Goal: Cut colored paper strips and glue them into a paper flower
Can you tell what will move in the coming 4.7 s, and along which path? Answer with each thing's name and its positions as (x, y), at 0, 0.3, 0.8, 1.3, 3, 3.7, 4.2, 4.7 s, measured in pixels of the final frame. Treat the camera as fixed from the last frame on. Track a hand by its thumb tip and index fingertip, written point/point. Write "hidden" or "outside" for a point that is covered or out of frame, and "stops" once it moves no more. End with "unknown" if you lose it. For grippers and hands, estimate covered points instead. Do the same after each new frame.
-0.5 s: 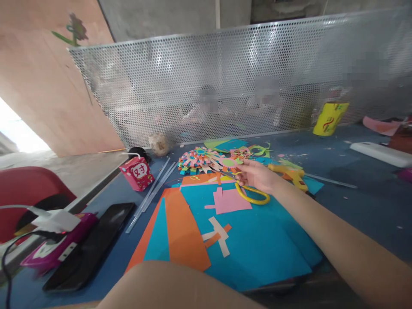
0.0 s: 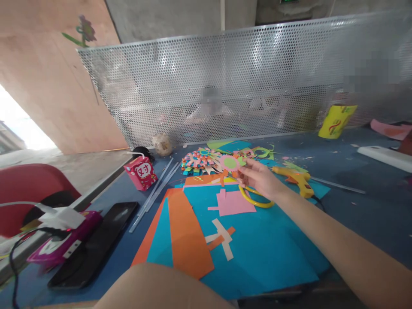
pink and green paper flower: (230, 163) (227, 168) (230, 161) (212, 186) (224, 204) (226, 207) (225, 206) (224, 202)
right hand: (238, 166)/(232, 166) (235, 169)/(231, 169) (238, 167)/(239, 168) (225, 193)/(224, 185) (241, 193)/(236, 206) (235, 191)/(235, 206) (235, 191)/(233, 210) (237, 204)/(228, 208)

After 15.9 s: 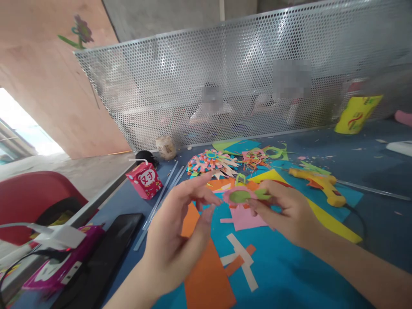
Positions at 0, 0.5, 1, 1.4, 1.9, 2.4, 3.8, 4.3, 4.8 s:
pink and green paper flower: (239, 197) (238, 192) (236, 192) (242, 183) (252, 166) (231, 194) (225, 193) (221, 188) (195, 173)
yellow hot glue gun: (321, 183) (321, 183) (321, 183) (321, 183) (321, 183) (321, 183) (321, 183) (317, 180) (278, 159)
right hand: (250, 199)/(258, 207) (242, 193)/(256, 198) (242, 193)/(257, 198) (247, 185)/(257, 192) (257, 170)/(263, 175) (254, 193)/(239, 194) (271, 164)/(272, 153) (314, 175)/(321, 177) (272, 166)/(290, 160)

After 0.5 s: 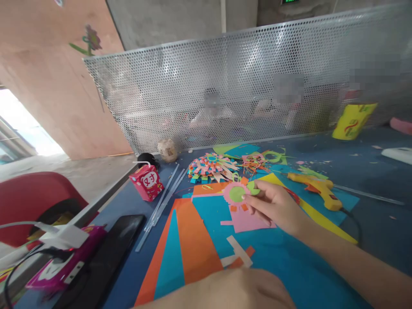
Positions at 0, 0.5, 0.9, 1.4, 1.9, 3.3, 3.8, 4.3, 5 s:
pink and green paper flower: (238, 194) (236, 195) (241, 186) (252, 169) (231, 196) (225, 195) (222, 191) (196, 175) (220, 192)
yellow hot glue gun: (318, 188) (318, 188) (318, 188) (318, 188) (318, 188) (318, 188) (314, 184) (276, 163) (259, 182)
right hand: (242, 195)/(255, 200) (241, 196)/(256, 200) (247, 187)/(256, 195) (256, 173)/(262, 179) (253, 195)/(239, 196) (269, 167)/(271, 157) (311, 179)/(318, 181) (271, 170)/(287, 165) (258, 192)/(266, 185)

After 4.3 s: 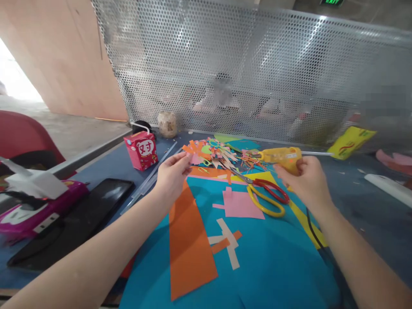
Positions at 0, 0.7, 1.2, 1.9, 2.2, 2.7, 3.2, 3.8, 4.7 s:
pink and green paper flower: (197, 154) (219, 175) (220, 175) (218, 175) (217, 175) (214, 172) (216, 171) (239, 201) (254, 177)
yellow hot glue gun: (283, 160) (266, 173) (264, 174) (265, 174) (264, 174) (262, 175) (287, 179) (298, 192) (298, 192)
left hand: (187, 151)/(189, 151) (216, 173)/(210, 172) (216, 174)/(210, 172) (214, 173)/(209, 172) (213, 172)/(207, 171) (210, 170)/(206, 169) (203, 164)/(205, 164) (231, 192)/(232, 191) unknown
right hand: (273, 166)/(289, 165) (257, 183)/(266, 179) (255, 185)/(264, 179) (258, 185)/(266, 180) (258, 184)/(265, 179) (256, 183)/(263, 174) (288, 175)/(295, 174) (252, 195)/(239, 191) (272, 177)/(258, 175)

